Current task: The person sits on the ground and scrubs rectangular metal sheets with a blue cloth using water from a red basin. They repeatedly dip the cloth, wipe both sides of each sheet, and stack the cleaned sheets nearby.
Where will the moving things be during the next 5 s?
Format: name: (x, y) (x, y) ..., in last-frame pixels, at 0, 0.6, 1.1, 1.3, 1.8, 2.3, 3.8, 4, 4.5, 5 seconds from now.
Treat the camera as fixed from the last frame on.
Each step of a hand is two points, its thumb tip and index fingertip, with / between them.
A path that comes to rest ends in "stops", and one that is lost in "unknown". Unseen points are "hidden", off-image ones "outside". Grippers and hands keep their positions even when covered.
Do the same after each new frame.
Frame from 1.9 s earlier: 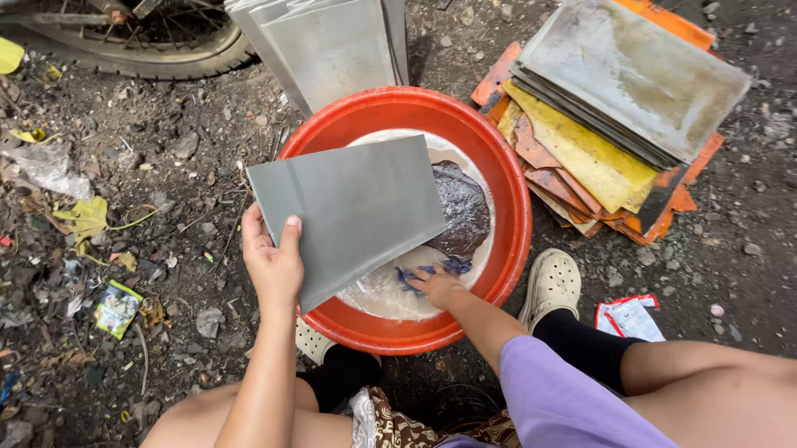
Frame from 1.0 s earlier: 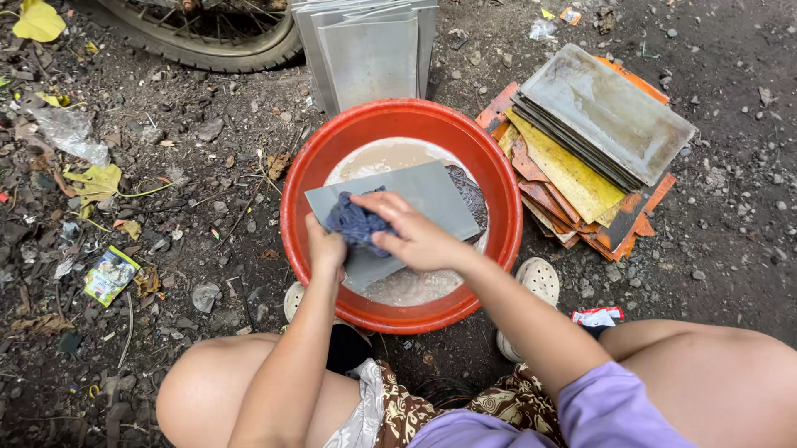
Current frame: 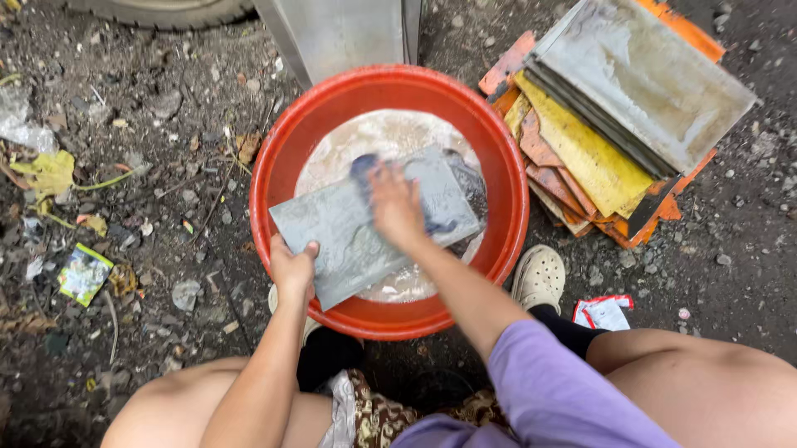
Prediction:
gray rectangular metal sheet: (371, 227) (389, 180) (373, 227) (368, 230) (351, 231) (355, 224) (343, 240) (345, 245) (351, 229) (388, 224)
blue cloth: (376, 180) (496, 200) (451, 254) (443, 272) (475, 237) (314, 222) (422, 190) (436, 237) (474, 256) (474, 210)
left hand: (317, 243)/(297, 229) (320, 199)/(311, 180) (275, 237)/(264, 202) (285, 241)/(252, 211) (296, 236)/(278, 203) (279, 228)/(286, 217) (293, 244)/(267, 216) (294, 241)/(274, 217) (298, 226)/(284, 202) (341, 246)/(307, 236)
right hand: (381, 206)/(375, 175) (518, 178)/(491, 176) (466, 231)/(448, 222) (449, 244)/(431, 249) (485, 216)/(473, 208) (329, 244)/(322, 212) (428, 221)/(424, 186) (441, 269)/(437, 233) (490, 248)/(481, 233) (485, 205)/(488, 181)

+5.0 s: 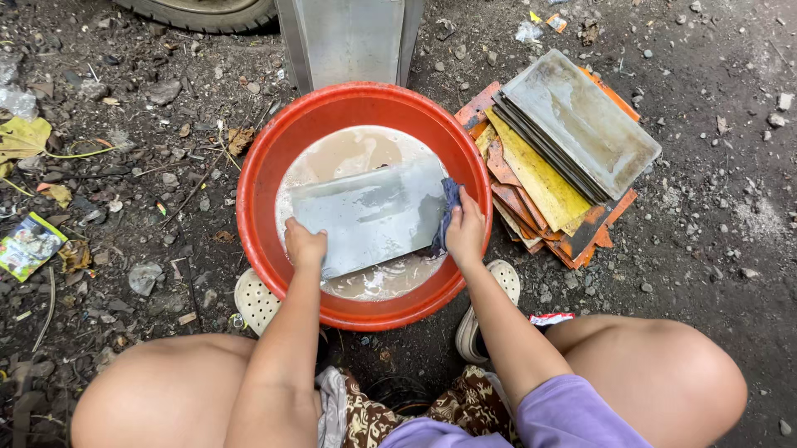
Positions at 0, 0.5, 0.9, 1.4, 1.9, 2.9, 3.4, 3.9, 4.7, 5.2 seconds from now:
gray rectangular metal sheet: (371, 217) (372, 211) (370, 211) (360, 217) (376, 204) (358, 174) (356, 172) (355, 183) (268, 171) (284, 191)
blue cloth: (447, 212) (435, 197) (415, 159) (404, 156) (422, 190) (314, 166) (349, 132) (412, 186) (432, 267) (432, 267)
left hand: (324, 233)/(292, 221) (426, 240)/(410, 179) (425, 242)/(398, 181) (424, 237)/(395, 179) (372, 241)/(326, 198) (304, 193)/(281, 164) (311, 189)/(292, 160) (309, 181)/(291, 153) (227, 179)/(214, 157) (258, 184)/(246, 169)
right hand: (457, 207)/(461, 189) (429, 208)/(432, 204) (412, 168)/(414, 150) (407, 160)/(399, 148) (428, 201)/(418, 187) (330, 202)/(328, 173) (340, 170)/(352, 144) (410, 218)/(409, 189) (396, 273)/(392, 267) (378, 242)/(364, 236)

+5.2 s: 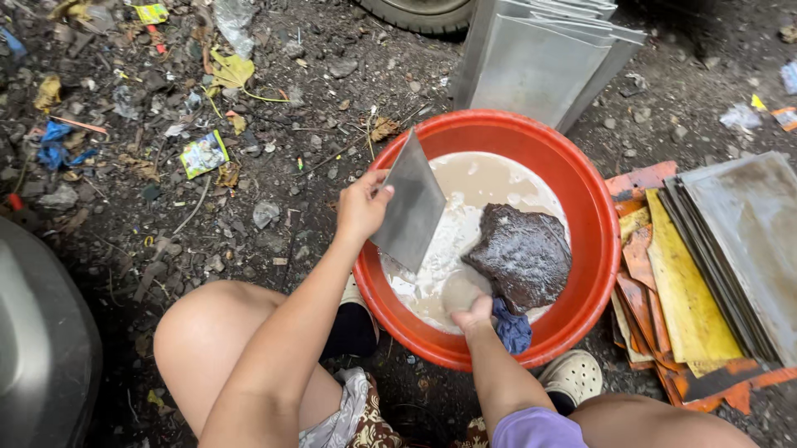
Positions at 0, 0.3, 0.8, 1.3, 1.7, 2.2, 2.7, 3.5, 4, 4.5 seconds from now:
gray rectangular metal sheet: (408, 202) (432, 172) (491, 136) (614, 61) (591, 27) (567, 65) stops
stained rectangular metal sheet: (751, 249) (751, 249) (751, 249) (751, 249) (751, 249) (751, 249) (751, 249) (772, 234) (774, 224) (658, 169)
left hand: (390, 186)/(385, 168) (403, 183)/(397, 181) (467, 101)/(468, 85) outside/(609, 7) outside (498, 68)/(505, 26) (607, 169)/(622, 149) (675, 175)/(674, 153) (675, 192)/(650, 193) (606, 134)/(605, 136)
right hand: (469, 276)/(457, 265) (423, 189)/(419, 170) (468, 220)/(505, 201) (633, 79)/(642, 67) (615, 35)/(620, 27) (593, 131)/(596, 117) (776, 245)/(782, 228) outside outside (690, 265)/(688, 263)

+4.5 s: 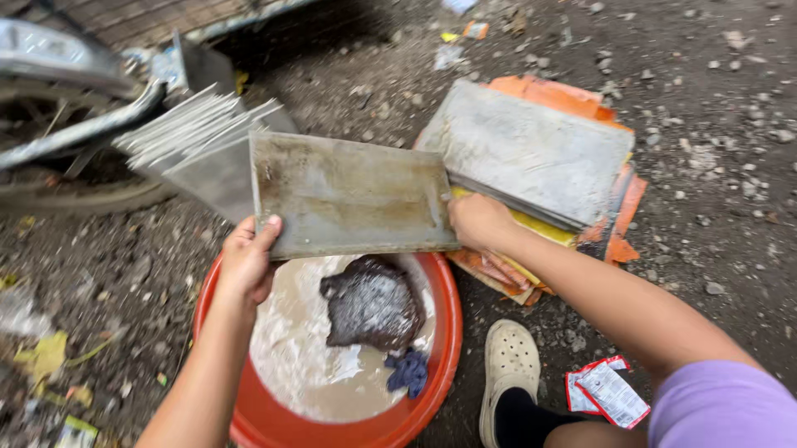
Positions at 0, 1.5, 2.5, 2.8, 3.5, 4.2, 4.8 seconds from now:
blue cloth: (407, 371) (382, 395) (337, 315) (336, 325) (341, 257) (344, 271) (338, 278)
stained rectangular metal sheet: (352, 197) (243, 337) (276, 344) (272, 336) (269, 340) (263, 344) (269, 331)
left hand: (279, 217)/(285, 214) (208, 386)/(173, 343) (243, 369)/(210, 341) (243, 363)/(207, 337) (249, 366)/(213, 343) (237, 366)/(201, 332) (241, 362)/(208, 339)
right hand: (460, 226)/(461, 222) (376, 401)/(359, 396) (331, 320)/(348, 295) (341, 345)/(338, 318) (337, 259)/(347, 238) (345, 280)/(349, 254) (334, 291)/(343, 266)

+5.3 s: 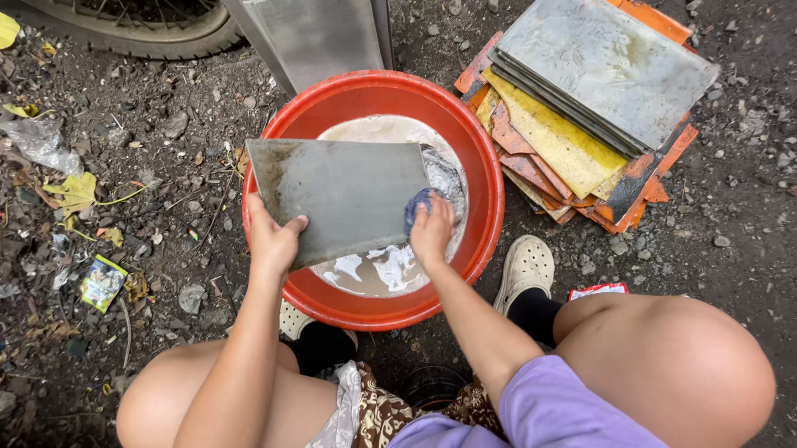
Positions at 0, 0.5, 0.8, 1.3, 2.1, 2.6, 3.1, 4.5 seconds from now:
blue cloth: (422, 208) (411, 190) (406, 207) (415, 186) (334, 152) (351, 215) (384, 295) (279, 236)
left hand: (305, 217)/(273, 190) (296, 230)/(263, 217) (293, 223)/(261, 211) (300, 223)/(268, 210) (305, 226)/(273, 218) (308, 230)/(275, 210) (307, 208)/(281, 193) (293, 236)/(279, 216)
right hand: (422, 208)/(430, 195) (412, 193)/(417, 179) (408, 204)/(410, 190) (415, 198)/(420, 185) (337, 148)/(336, 130) (360, 239)/(350, 215) (390, 301)/(388, 288) (315, 259)/(295, 242)

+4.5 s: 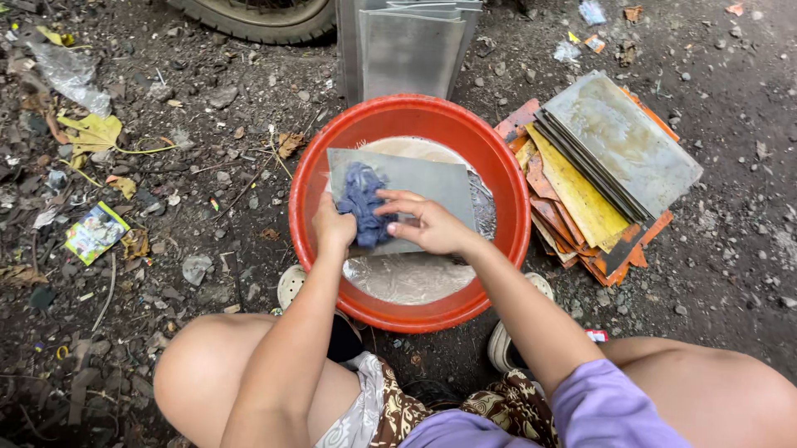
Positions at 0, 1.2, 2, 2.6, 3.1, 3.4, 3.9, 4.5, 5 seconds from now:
blue cloth: (365, 204) (449, 172) (480, 241) (446, 270) (482, 266) (489, 237) (406, 203) (445, 200) (458, 164)
stained rectangular metal sheet: (405, 199) (383, 201) (474, 174) (408, 222) (411, 209) (406, 198) (419, 199) (399, 208) (428, 191)
left hand: (344, 216)/(335, 195) (342, 207)/(328, 192) (422, 178)/(427, 168) (365, 188)/(357, 176) (352, 165)/(367, 158) (348, 169)/(362, 163) (370, 174)/(365, 161) (372, 212)/(349, 166) (406, 189)/(387, 143)
right hand: (391, 232)/(377, 213) (438, 179)/(444, 159) (521, 228)/(481, 220) (458, 237)/(437, 237) (490, 239)/(476, 248) (484, 238)/(489, 235) (393, 224)/(404, 198) (439, 203)/(445, 192) (457, 164)/(463, 152)

